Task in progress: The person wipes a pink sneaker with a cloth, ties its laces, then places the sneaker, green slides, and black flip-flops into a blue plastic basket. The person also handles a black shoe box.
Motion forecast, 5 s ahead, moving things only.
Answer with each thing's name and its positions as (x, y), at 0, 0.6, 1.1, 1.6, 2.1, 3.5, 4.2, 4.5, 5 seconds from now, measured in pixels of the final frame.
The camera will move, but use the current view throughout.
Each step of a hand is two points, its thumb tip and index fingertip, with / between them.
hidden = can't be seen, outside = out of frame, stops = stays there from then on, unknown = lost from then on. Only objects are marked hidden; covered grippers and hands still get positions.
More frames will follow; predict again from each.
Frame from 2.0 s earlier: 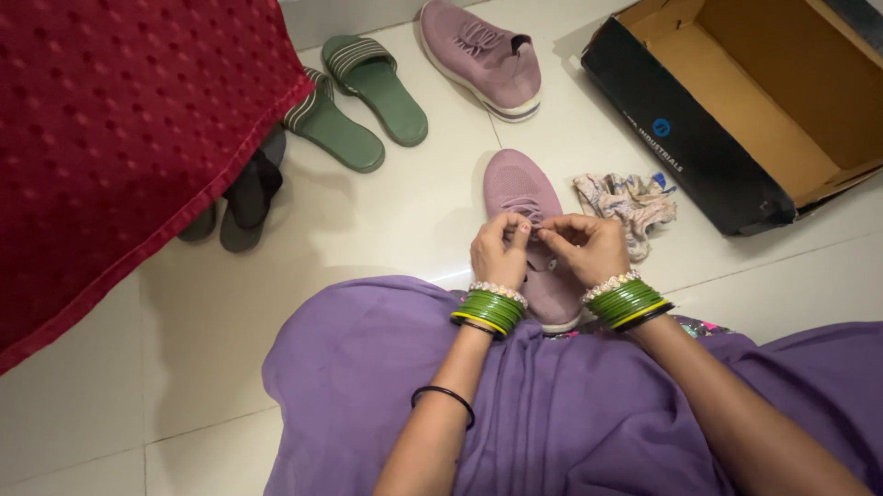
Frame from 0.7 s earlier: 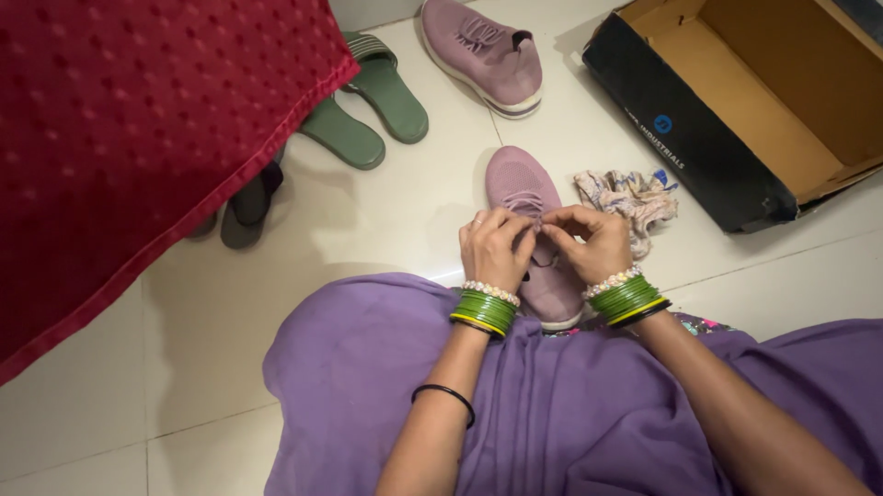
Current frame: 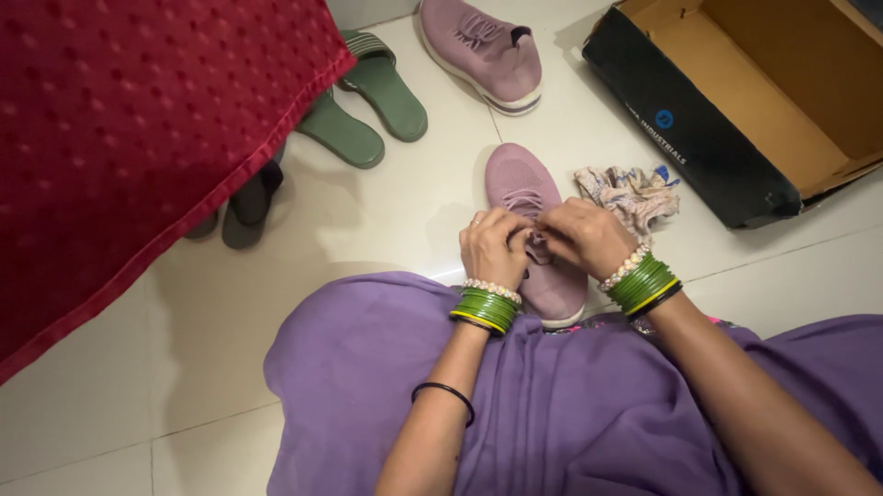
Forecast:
left hand: (527, 229)/(528, 227) (537, 232)/(534, 225) (537, 240)/(528, 230) (534, 233)/(526, 224) (538, 233)/(536, 226) (525, 219)/(528, 216) (518, 211)/(516, 211) (532, 220)/(532, 213) (536, 221)/(528, 217)
right hand: (547, 239)/(543, 221) (549, 231)/(548, 223) (550, 243)/(544, 232) (550, 240)/(547, 225) (552, 237)/(550, 223) (549, 228)/(552, 218) (553, 227)/(554, 217) (555, 219)/(552, 208) (579, 208)/(573, 208)

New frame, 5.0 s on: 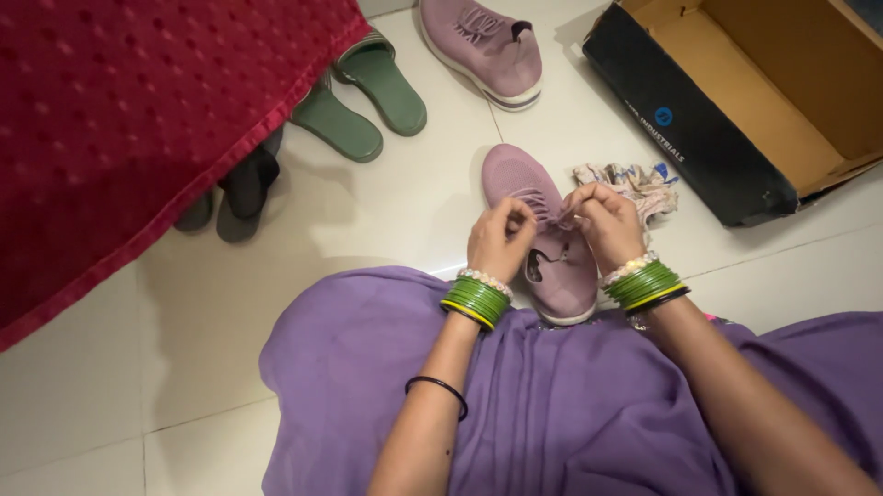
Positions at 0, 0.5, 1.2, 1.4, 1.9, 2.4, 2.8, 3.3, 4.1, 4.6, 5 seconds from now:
left hand: (535, 218)/(527, 215) (519, 212)/(520, 213) (547, 219)/(532, 194) (551, 225)/(539, 212) (530, 215)/(524, 210) (533, 213)/(528, 207) (542, 216)/(539, 206) (541, 220)/(537, 214) (538, 222)/(533, 215) (520, 219)/(519, 220) (541, 226)/(538, 229)
right hand: (579, 205)/(573, 206) (647, 170)/(626, 171) (556, 217)/(554, 208) (559, 214)/(558, 201) (545, 222)/(544, 209) (550, 219)/(545, 215) (559, 218)/(553, 207) (555, 222)/(553, 212) (552, 221)/(550, 217) (546, 223)/(541, 213) (550, 239)/(559, 226)

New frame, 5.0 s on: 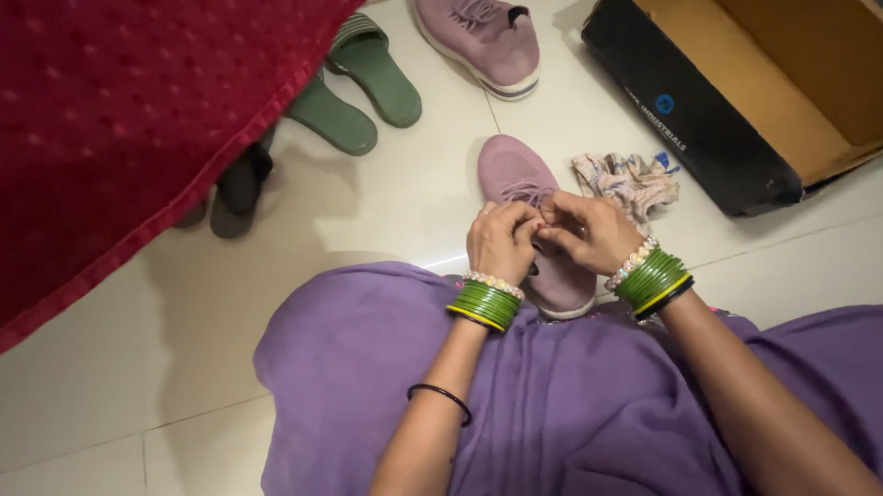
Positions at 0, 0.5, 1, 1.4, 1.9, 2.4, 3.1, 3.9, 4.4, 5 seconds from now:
left hand: (537, 221)/(533, 224) (526, 212)/(523, 214) (534, 224)/(530, 223) (529, 221)/(522, 224) (536, 218)/(532, 219) (531, 220)/(526, 220) (524, 210)/(521, 213) (522, 201)/(511, 194) (517, 229)/(504, 215) (498, 203)/(496, 204)
right hand: (546, 234)/(555, 221) (549, 218)/(545, 210) (545, 239)/(551, 227) (546, 234)/(548, 221) (549, 225)/(550, 222) (543, 228)/(543, 215) (545, 222)/(540, 213) (564, 197)/(560, 195) (540, 222)/(558, 217) (534, 218)/(544, 219)

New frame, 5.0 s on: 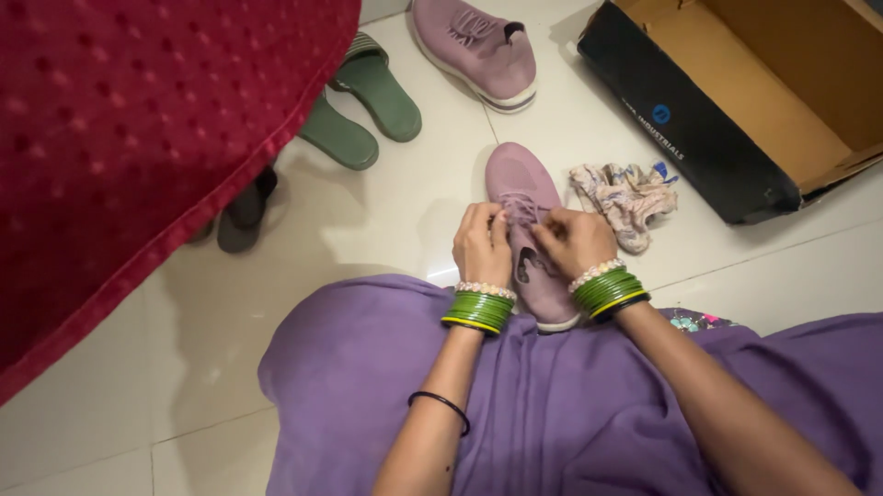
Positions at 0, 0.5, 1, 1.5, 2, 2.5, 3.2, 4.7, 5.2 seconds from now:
pink sneaker: (533, 234) (538, 227) (542, 234) (540, 234) (554, 237) (555, 235) (546, 229) (565, 235) (556, 231)
left hand: (501, 213)/(499, 213) (492, 204)/(495, 205) (543, 213)/(549, 203) (538, 206)/(545, 181) (549, 215)/(544, 209) (548, 208)/(537, 192) (468, 206)/(468, 211) (560, 216)/(556, 209) (537, 211)/(532, 210)
right hand: (536, 227)/(546, 227) (586, 198)/(575, 209) (555, 215)/(545, 211) (555, 214)/(549, 206) (570, 205)/(568, 197) (569, 209)/(567, 201) (572, 222)/(569, 219) (575, 214)/(566, 206) (589, 221)/(580, 213)

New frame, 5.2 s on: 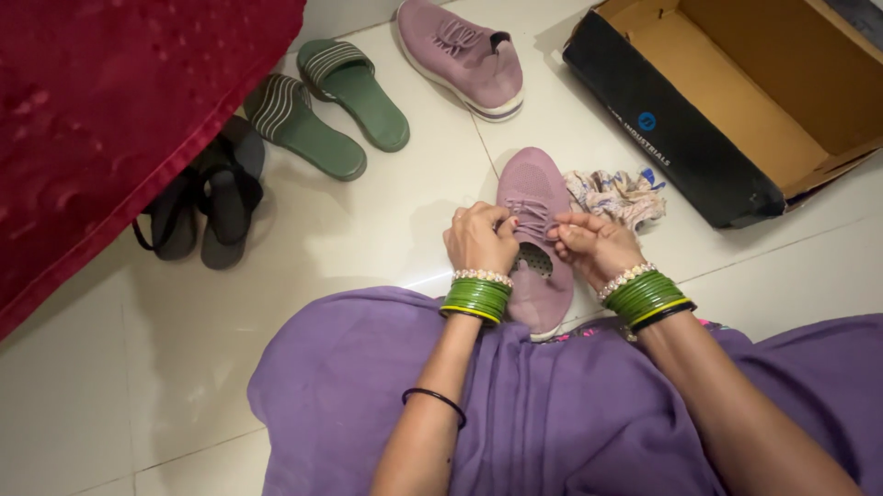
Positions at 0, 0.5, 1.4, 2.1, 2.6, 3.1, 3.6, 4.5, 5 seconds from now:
left hand: (514, 222)/(510, 220) (527, 225)/(524, 222) (525, 230)/(521, 227) (519, 220)/(514, 232) (489, 211)/(487, 214) (484, 214)/(481, 218) (509, 230)/(508, 229) (497, 225)/(497, 221) (533, 243)/(532, 235)
right hand: (568, 228)/(559, 220) (567, 211)/(565, 200) (543, 225)/(536, 219) (532, 231)/(532, 226) (560, 239)/(561, 234) (565, 244)/(566, 241) (552, 245)/(553, 237) (556, 238)/(561, 229) (549, 234)/(550, 227)

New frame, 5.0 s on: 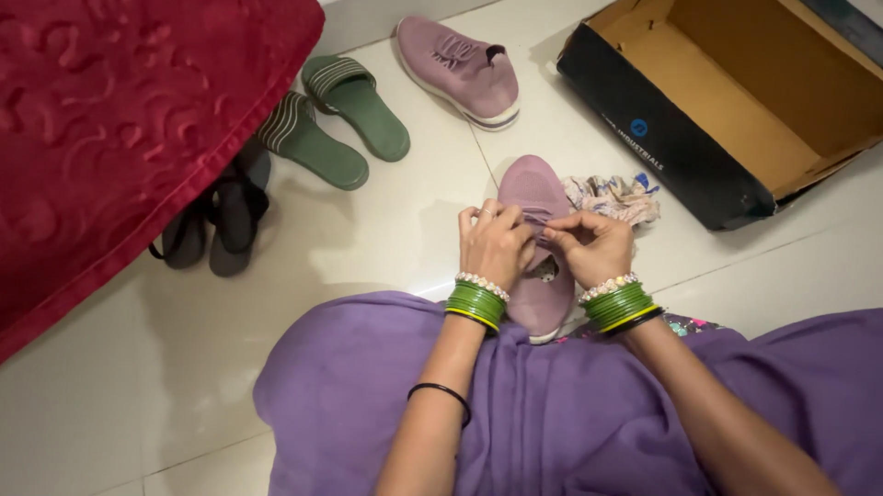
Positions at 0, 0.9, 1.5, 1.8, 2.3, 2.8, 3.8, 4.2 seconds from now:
pink sneaker: (537, 245) (537, 238) (538, 224) (569, 124) (542, 27) (481, 31) (560, 48) (560, 48)
pink sneaker: (458, 72) (458, 72) (458, 72) (458, 72) (447, 56) (411, 27) (487, 68) (487, 68)
left hand: (534, 242)/(533, 235) (530, 249)/(499, 213) (504, 231)/(506, 216) (545, 148)/(535, 144) (477, 95)/(469, 79) (453, 94)/(456, 81) (813, 189)/(844, 112) outside
right hand: (550, 233)/(550, 226) (548, 240)/(581, 223) (554, 250)/(575, 205) (598, 187)/(597, 134) (578, 79)/(568, 29) (507, 106)/(476, 82) (819, 183)/(863, 108) outside

